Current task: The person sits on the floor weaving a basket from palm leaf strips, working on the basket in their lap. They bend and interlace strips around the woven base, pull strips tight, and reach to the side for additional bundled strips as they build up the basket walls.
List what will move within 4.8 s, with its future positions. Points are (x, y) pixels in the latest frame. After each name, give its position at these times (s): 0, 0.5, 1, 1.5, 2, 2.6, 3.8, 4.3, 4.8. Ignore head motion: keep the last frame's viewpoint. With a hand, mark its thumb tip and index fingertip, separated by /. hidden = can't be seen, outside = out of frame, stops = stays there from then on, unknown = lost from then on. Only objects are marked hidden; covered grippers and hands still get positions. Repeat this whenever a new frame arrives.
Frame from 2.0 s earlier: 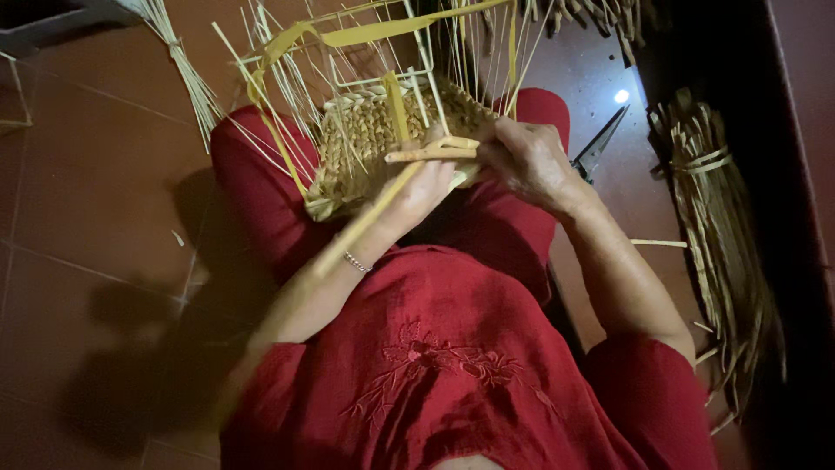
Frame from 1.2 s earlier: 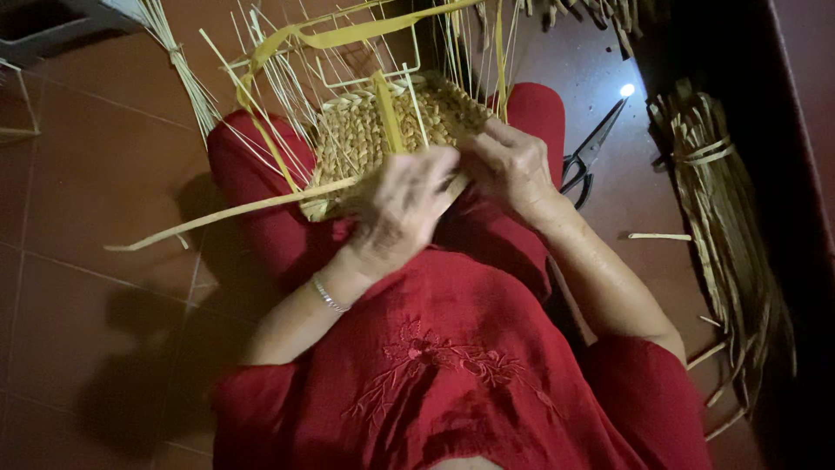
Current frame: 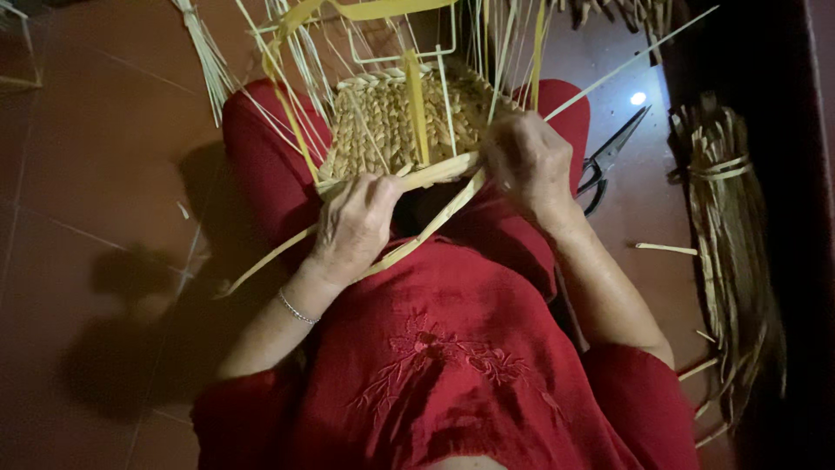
partly woven basket with yellow frame: (404, 117) (405, 112) (409, 106) (409, 101) (413, 112) (420, 114) (419, 108) (418, 100) (422, 100)
narrow palm leaf strip: (280, 249) (288, 206) (252, 197) (250, 200) (279, 227) (267, 258) (318, 179) (417, 30) (434, 25)
twisted palm leaf strip: (424, 235) (443, 198) (306, 192) (334, 185) (356, 162) (400, 184) (334, 187) (223, 234) (223, 234)
left hand: (394, 184)/(393, 181) (416, 218)/(414, 209) (465, 178)/(458, 160) (480, 121)/(476, 98) (478, 198)/(479, 193) (381, 188)/(382, 190) (328, 186)/(307, 180) (423, 126)/(427, 103) (438, 127)/(434, 101)
right hand: (486, 141)/(495, 132) (485, 157)/(475, 139) (491, 146)/(488, 131) (490, 136)/(493, 129) (477, 150)/(478, 130) (475, 134)/(483, 148) (454, 177)/(445, 153) (461, 115)/(470, 98) (448, 157)/(434, 145)

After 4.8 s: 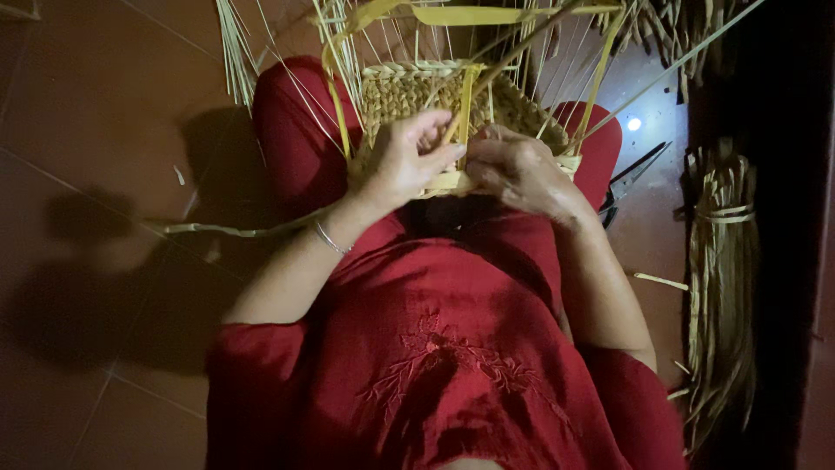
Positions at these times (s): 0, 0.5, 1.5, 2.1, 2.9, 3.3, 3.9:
partly woven basket with yellow frame: (457, 111) (450, 100) (451, 115) (442, 101) (432, 109) (427, 120) (438, 113)
narrow palm leaf strip: (509, 59) (490, 76) (279, 218) (299, 168) (299, 201) stops
left hand: (469, 140)/(468, 114) (423, 140)/(444, 95) (365, 196)/(371, 196) (382, 187)/(363, 135) (341, 12)/outside (336, 16)/(341, 28) (350, 2)/(357, 6)
right hand: (473, 170)/(460, 156) (451, 145)/(467, 116) (457, 149)/(469, 126) (482, 122)/(487, 119) (467, 145)/(472, 152) (469, 158)/(471, 159) (483, 166)/(495, 125)

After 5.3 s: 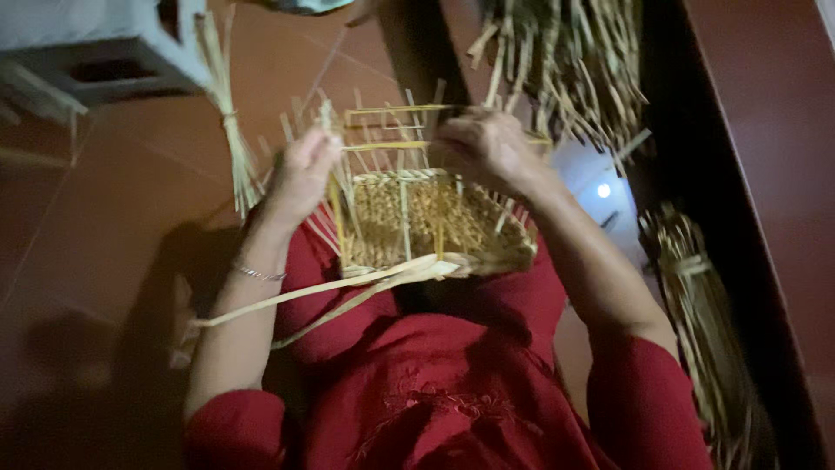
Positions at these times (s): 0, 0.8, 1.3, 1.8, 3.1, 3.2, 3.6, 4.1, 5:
partly woven basket with yellow frame: (431, 202) (369, 229) (389, 222) (398, 231) (442, 221) (438, 221) (427, 221) (439, 221) (441, 222)
narrow palm leaf strip: (307, 292) (307, 292) (307, 292) (307, 292) (307, 292) (307, 292) (307, 292) (301, 292) (321, 275)
twisted palm leaf strip: (339, 311) (339, 311) (339, 311) (339, 311) (339, 311) (339, 311) (339, 311) (339, 311) (333, 339)
long wide palm leaf strip: hidden hidden (694, 328) (692, 342) (364, 308) (273, 301) (300, 297) (329, 292) (334, 287)
left hand: (339, 137)/(343, 149) (243, 150)/(251, 154) (258, 145)/(266, 165) (266, 160)/(275, 171) (280, 331)/(325, 298) (169, 320)/(194, 334) (75, 419)/(74, 419) (428, 281)/(432, 262) (421, 315)/(417, 307)
right hand: (435, 147)/(436, 138) (680, 265)/(675, 261) (689, 307)/(703, 304) (693, 336)/(699, 346) (439, 317)/(444, 300) (453, 273)/(457, 260) (459, 253)/(463, 240) (485, 247)/(480, 240) (467, 258)/(455, 246)

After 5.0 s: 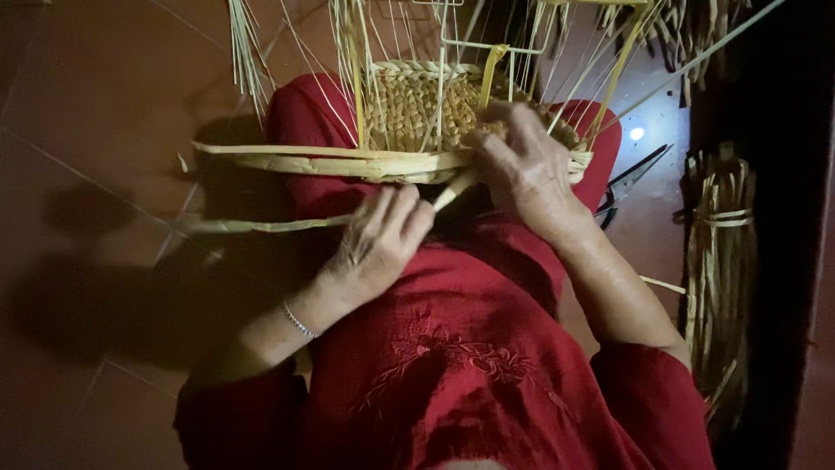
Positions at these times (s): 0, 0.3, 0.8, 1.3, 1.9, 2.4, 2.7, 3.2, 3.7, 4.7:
narrow palm leaf strip: (313, 151) (279, 156) (288, 142) (297, 166) (386, 175) (394, 194) (336, 207) (273, 210) (280, 206) (362, 234)
twisted palm leaf strip: (320, 223) (219, 219) (264, 89) (273, 80) (362, 158) (383, 182) (310, 182) (271, 193) (271, 194) (365, 197)
long wide palm leaf strip: (326, 166) (273, 173) (285, 173) (300, 220) (383, 258) (388, 252) (425, 218) (210, 138) (240, 82) (356, 167)
left hand: (420, 215)/(418, 206) (393, 181)/(395, 165) (435, 150)/(432, 146) (427, 140)/(425, 139) (386, 166)/(370, 127) (374, 186)/(372, 187) (423, 244)/(405, 218) (403, 187)/(403, 174) (430, 136)/(425, 130) (370, 165)/(361, 165)
right hand: (485, 157)/(473, 139) (470, 172)/(459, 146) (467, 161)/(468, 147) (468, 153)/(470, 144) (450, 165)/(451, 154) (453, 142)/(462, 127) (459, 150)/(447, 133) (451, 170)/(445, 156) (455, 157)/(455, 145) (435, 143)/(452, 147)

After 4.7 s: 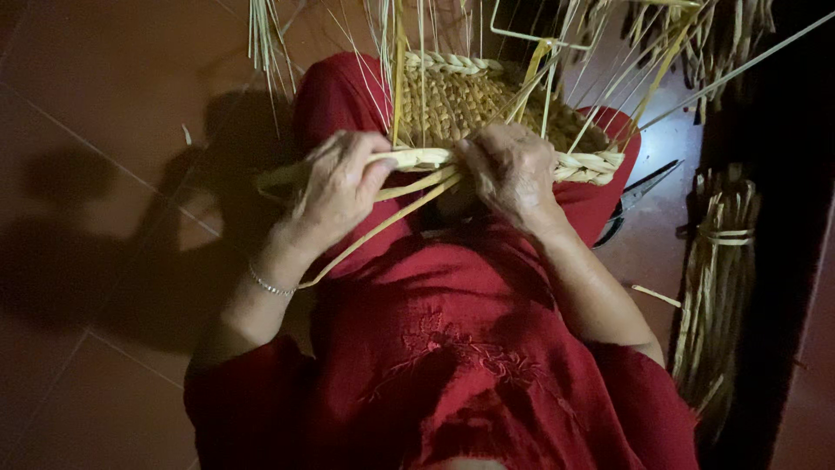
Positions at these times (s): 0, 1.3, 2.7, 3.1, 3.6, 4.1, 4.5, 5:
partly woven basket with yellow frame: (502, 104) (507, 99) (502, 95) (508, 92) (505, 86) (511, 80) (502, 80) (500, 84)
narrow palm leaf strip: (378, 230) (294, 113) hidden (382, 152) (376, 158) (371, 164) (355, 179) (354, 186)
long wide palm leaf strip: (378, 162) hidden (384, 181) (390, 175) (264, 45) (411, 37) (357, 39) (205, 121)
left hand: (392, 160)/(384, 160) (416, 145)/(418, 134) (382, 144)/(378, 146) (387, 191)/(362, 173) (367, 106)/(369, 96) (399, 85)/(410, 40) (345, 85)/(345, 82) (311, 139)/(329, 142)
right hand: (460, 144)/(477, 149) (439, 159)/(441, 146) (437, 132)/(445, 133) (443, 126)/(450, 95) (427, 125)/(428, 115) (397, 127)/(409, 115) (401, 106)/(412, 98) (405, 112)/(409, 75)

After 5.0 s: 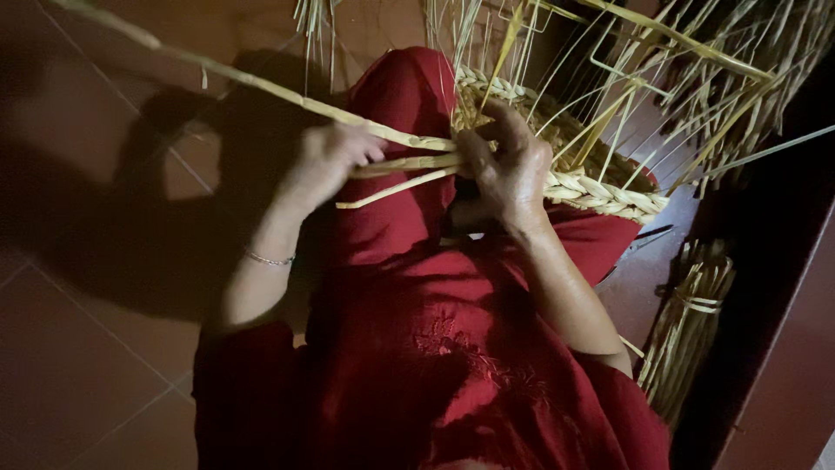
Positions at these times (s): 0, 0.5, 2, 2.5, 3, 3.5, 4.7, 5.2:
partly woven basket with yellow frame: (561, 133) (563, 126) (656, 156) (623, 166) (593, 156) (624, 150) (613, 154) (625, 163)
long wide palm leaf strip: (274, 89) (296, 116) (613, 377) (536, 331) (510, 320) (531, 318) (530, 326) (554, 352)
left hand: (370, 133)/(380, 139) (428, 129)/(428, 122) (525, 81)/outside (475, 94)/(483, 17) (556, 210)/(578, 215) (690, 282)/(699, 276) (627, 282)/(639, 273) (649, 304)/(672, 298)
right hand: (466, 134)/(480, 101) (470, 127)/(480, 100) (751, 272)/(779, 253) (700, 283)/(721, 283) (696, 277)/(699, 281) (686, 282)/(692, 280) (694, 288)/(699, 292) (691, 285)/(694, 283)

